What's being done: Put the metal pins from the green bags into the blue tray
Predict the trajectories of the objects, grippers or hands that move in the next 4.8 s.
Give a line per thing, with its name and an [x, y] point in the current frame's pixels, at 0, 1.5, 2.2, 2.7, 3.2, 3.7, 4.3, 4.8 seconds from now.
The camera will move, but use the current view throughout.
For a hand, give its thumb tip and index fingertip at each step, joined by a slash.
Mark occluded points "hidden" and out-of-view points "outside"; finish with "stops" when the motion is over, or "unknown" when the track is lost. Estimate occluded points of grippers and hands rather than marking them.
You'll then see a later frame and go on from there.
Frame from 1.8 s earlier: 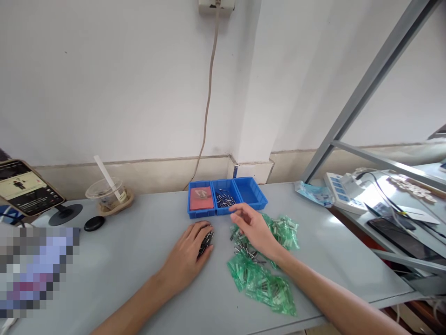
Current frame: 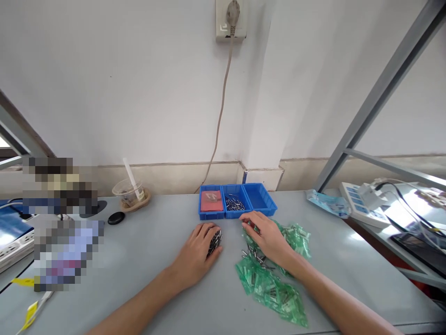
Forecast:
metal pin: hidden [240, 225] [242, 216] stops
left hand: [220, 246]/[223, 231] [226, 255]/[234, 236] [229, 256]/[231, 235] [225, 252]/[227, 239] [216, 245]/[224, 239] [215, 245]/[225, 238] [222, 252]/[227, 231] [221, 251]/[223, 232]
right hand: [246, 223]/[240, 221] [243, 217]/[246, 222] [247, 215]/[244, 215] [250, 213]/[245, 214] [246, 218]/[242, 216] stops

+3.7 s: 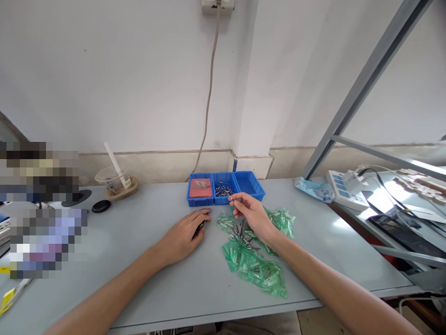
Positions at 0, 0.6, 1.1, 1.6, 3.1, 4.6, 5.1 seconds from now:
left hand: [202, 229]/[213, 223] [209, 235]/[215, 216] [209, 234]/[211, 217] [209, 236]/[213, 217] [203, 236]/[216, 223] [208, 235]/[214, 220] [207, 235]/[214, 220]

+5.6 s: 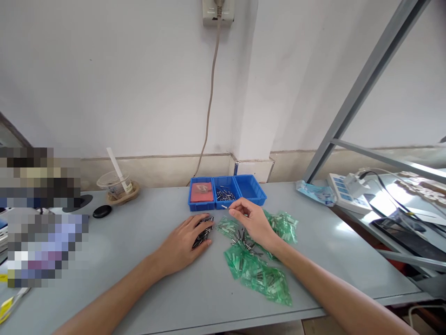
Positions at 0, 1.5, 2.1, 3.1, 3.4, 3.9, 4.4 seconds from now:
square green plastic bag: [237, 261] [237, 261] [237, 261] [232, 243] stops
small green plastic bag: [228, 227] [228, 227] [223, 222] [218, 218] stops
right hand: [230, 209]/[231, 211] [239, 195]/[234, 200] [224, 224]/[228, 223] [232, 224]/[235, 230] [230, 218]/[233, 224] [232, 211]/[233, 219] [226, 204]/[229, 205]

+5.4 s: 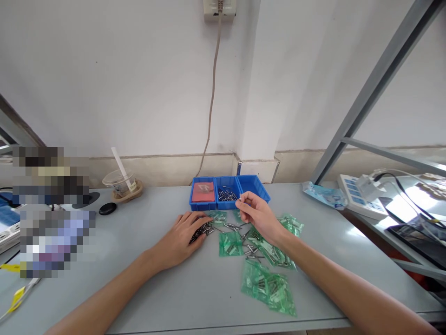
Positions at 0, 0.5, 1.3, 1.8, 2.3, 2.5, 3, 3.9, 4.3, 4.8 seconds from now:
small green plastic bag: [217, 218] [217, 218] [217, 218] [217, 218] [221, 218] [223, 218] stops
left hand: [205, 234]/[215, 221] [204, 233]/[214, 221] [201, 232]/[212, 222] [200, 232]/[209, 224] [203, 236]/[212, 230] [208, 242]/[217, 228] [212, 250]/[220, 231] [205, 236]/[208, 231] [203, 233]/[212, 228] [204, 234]/[214, 230]
right hand: [237, 202]/[242, 205] [241, 196]/[238, 204] [235, 203]/[237, 207] [230, 211]/[226, 218] [229, 220]/[223, 226] [229, 218]/[225, 224] [231, 213]/[228, 220] [235, 207]/[232, 212] stops

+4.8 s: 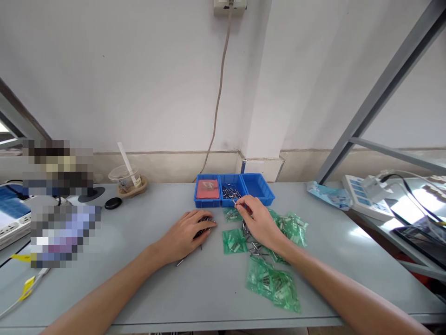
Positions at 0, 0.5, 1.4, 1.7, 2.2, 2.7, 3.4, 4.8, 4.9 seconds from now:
metal pin: [235, 202] [238, 198] [235, 200] [234, 203] [232, 206] [228, 210] [231, 206] [234, 201] [235, 201]
left hand: [209, 230]/[219, 227] [209, 230]/[216, 219] [214, 235]/[210, 213] [210, 229]/[214, 216] [210, 230]/[214, 217] [210, 229]/[216, 219] [205, 228]/[215, 221] [202, 225]/[214, 218] [202, 226]/[214, 217]
right hand: [240, 205]/[237, 209] [243, 202]/[243, 203] [241, 205]/[238, 207] [240, 206]/[236, 209] [238, 208]/[235, 211] [234, 213]/[231, 215] [236, 207]/[233, 213] [237, 203]/[234, 211] [237, 203]/[235, 210]

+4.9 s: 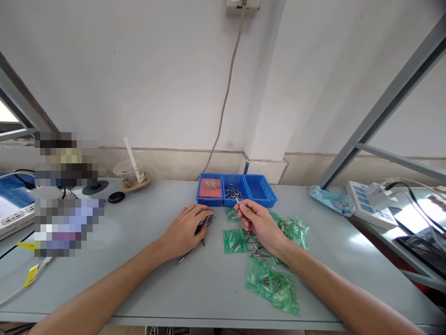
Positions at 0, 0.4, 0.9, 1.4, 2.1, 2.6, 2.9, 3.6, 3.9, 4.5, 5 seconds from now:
metal pin: [238, 201] [243, 198] [249, 194] [247, 196] [247, 195] [244, 196] [238, 200] stops
left hand: [203, 224]/[216, 215] [207, 226]/[215, 213] [209, 226]/[214, 215] [209, 227]/[218, 219] [210, 227]/[218, 219] [210, 227]/[219, 221] [210, 227]/[217, 217] [213, 230]/[218, 215] [215, 233]/[218, 214] [215, 235]/[223, 214] [215, 236]/[223, 215]
right hand: [240, 203]/[237, 210] [243, 200]/[243, 206] [248, 196]/[248, 202] [246, 197]/[247, 204] [246, 198]/[246, 204] [245, 199]/[243, 205] [240, 204]/[238, 208] [242, 202]/[238, 207] stops

